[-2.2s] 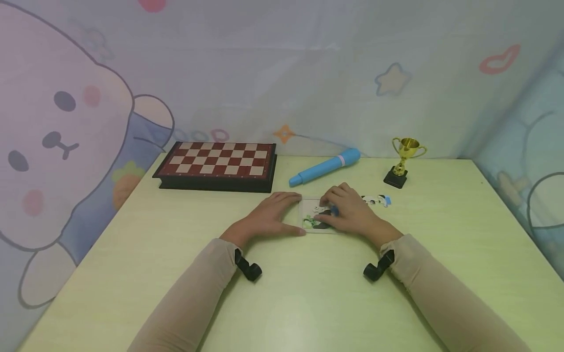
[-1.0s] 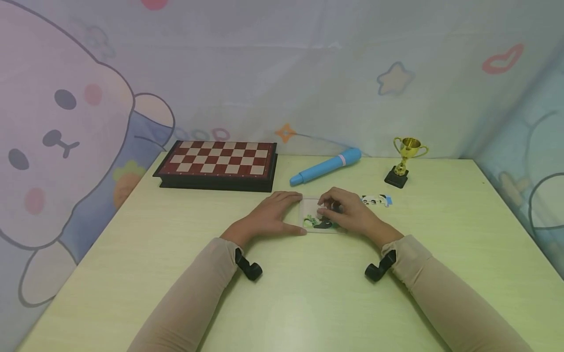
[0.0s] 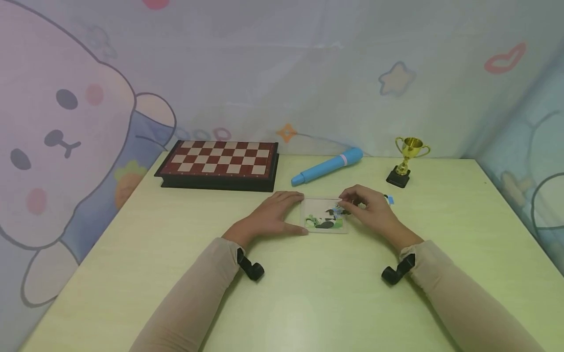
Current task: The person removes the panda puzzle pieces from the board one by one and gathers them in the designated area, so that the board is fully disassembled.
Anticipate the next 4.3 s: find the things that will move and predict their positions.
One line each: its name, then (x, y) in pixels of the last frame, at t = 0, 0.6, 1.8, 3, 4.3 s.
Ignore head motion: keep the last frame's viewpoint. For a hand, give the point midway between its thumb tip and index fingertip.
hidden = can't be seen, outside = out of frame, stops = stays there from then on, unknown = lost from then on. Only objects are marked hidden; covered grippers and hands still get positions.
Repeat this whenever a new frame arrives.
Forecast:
black and white panda puzzle piece: (342, 208) (377, 211) (376, 214) hidden hidden
right hand: (335, 200) (370, 199) (370, 202) (340, 204) (329, 209)

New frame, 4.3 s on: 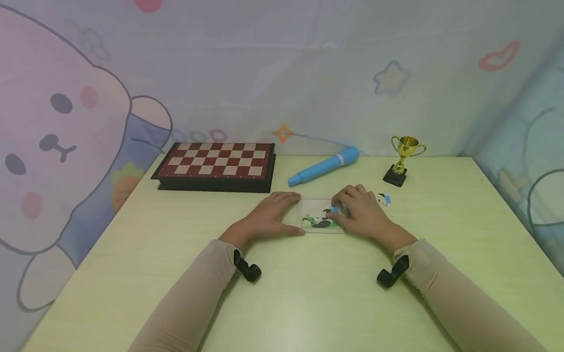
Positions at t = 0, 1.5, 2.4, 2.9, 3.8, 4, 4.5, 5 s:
blue and black edge puzzle piece: (332, 211) (333, 210) (333, 208) (343, 205) (394, 209) (394, 213) stops
right hand: (325, 209) (327, 206) (326, 205) (335, 201) (384, 206) stops

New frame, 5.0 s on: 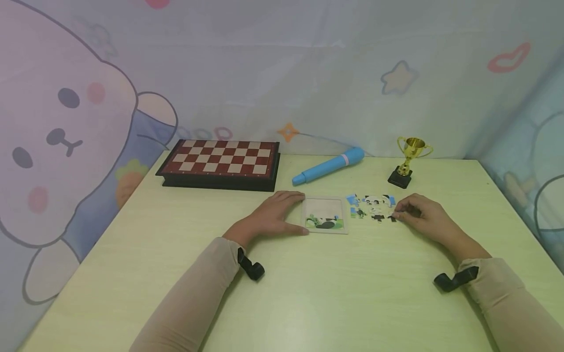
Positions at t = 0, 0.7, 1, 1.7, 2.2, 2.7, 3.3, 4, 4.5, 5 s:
right hand: (386, 210) (387, 208) (387, 204) (305, 211) stops

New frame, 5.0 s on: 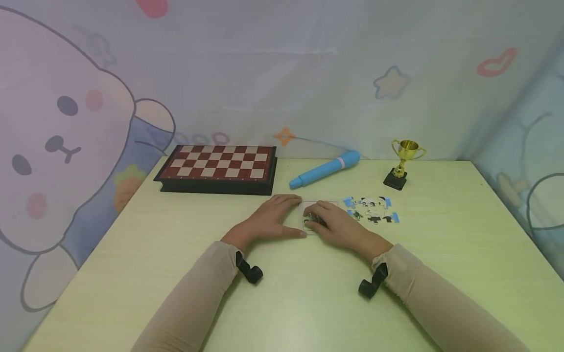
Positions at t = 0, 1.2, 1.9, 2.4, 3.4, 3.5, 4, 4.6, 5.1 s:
light green corner puzzle piece: (309, 220) (332, 222) (359, 230) (358, 231) (358, 233) (358, 233) hidden hidden hidden
right hand: (302, 218) (325, 218) (350, 225) (350, 227) (355, 219) (355, 219) (341, 220) (314, 220) (316, 220)

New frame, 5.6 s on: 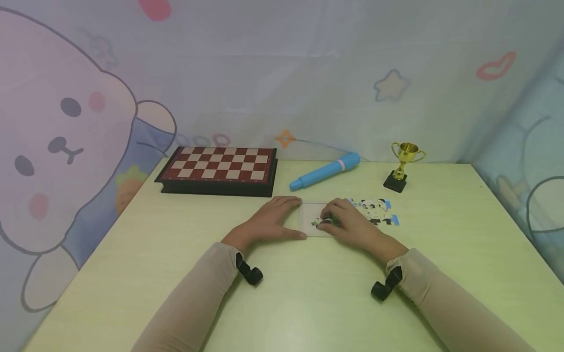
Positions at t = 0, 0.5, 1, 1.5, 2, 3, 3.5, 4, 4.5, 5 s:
mostly black panda body puzzle piece: (321, 223) (321, 223) (321, 222) (321, 222) (321, 223) (333, 222) (370, 227) (378, 234) stops
right hand: (317, 220) (317, 220) (315, 220) (316, 220) (316, 220) (329, 220) (363, 223) (372, 228) stops

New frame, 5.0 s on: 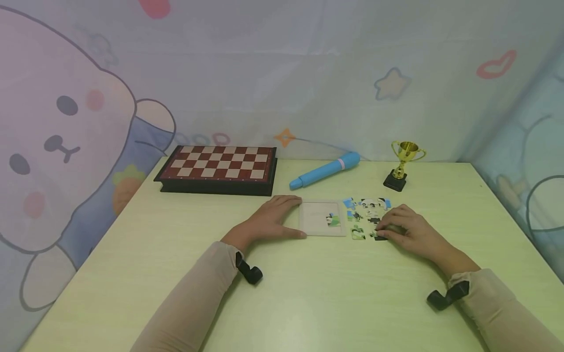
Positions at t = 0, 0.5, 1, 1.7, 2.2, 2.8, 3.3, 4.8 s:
bright green corner puzzle piece: (333, 220) (333, 220) (333, 220) (333, 219) (334, 219) (333, 218) (333, 218) (399, 234)
right hand: (371, 229) (371, 229) (370, 225) (328, 214) (325, 215) (326, 216) (325, 215) (388, 227)

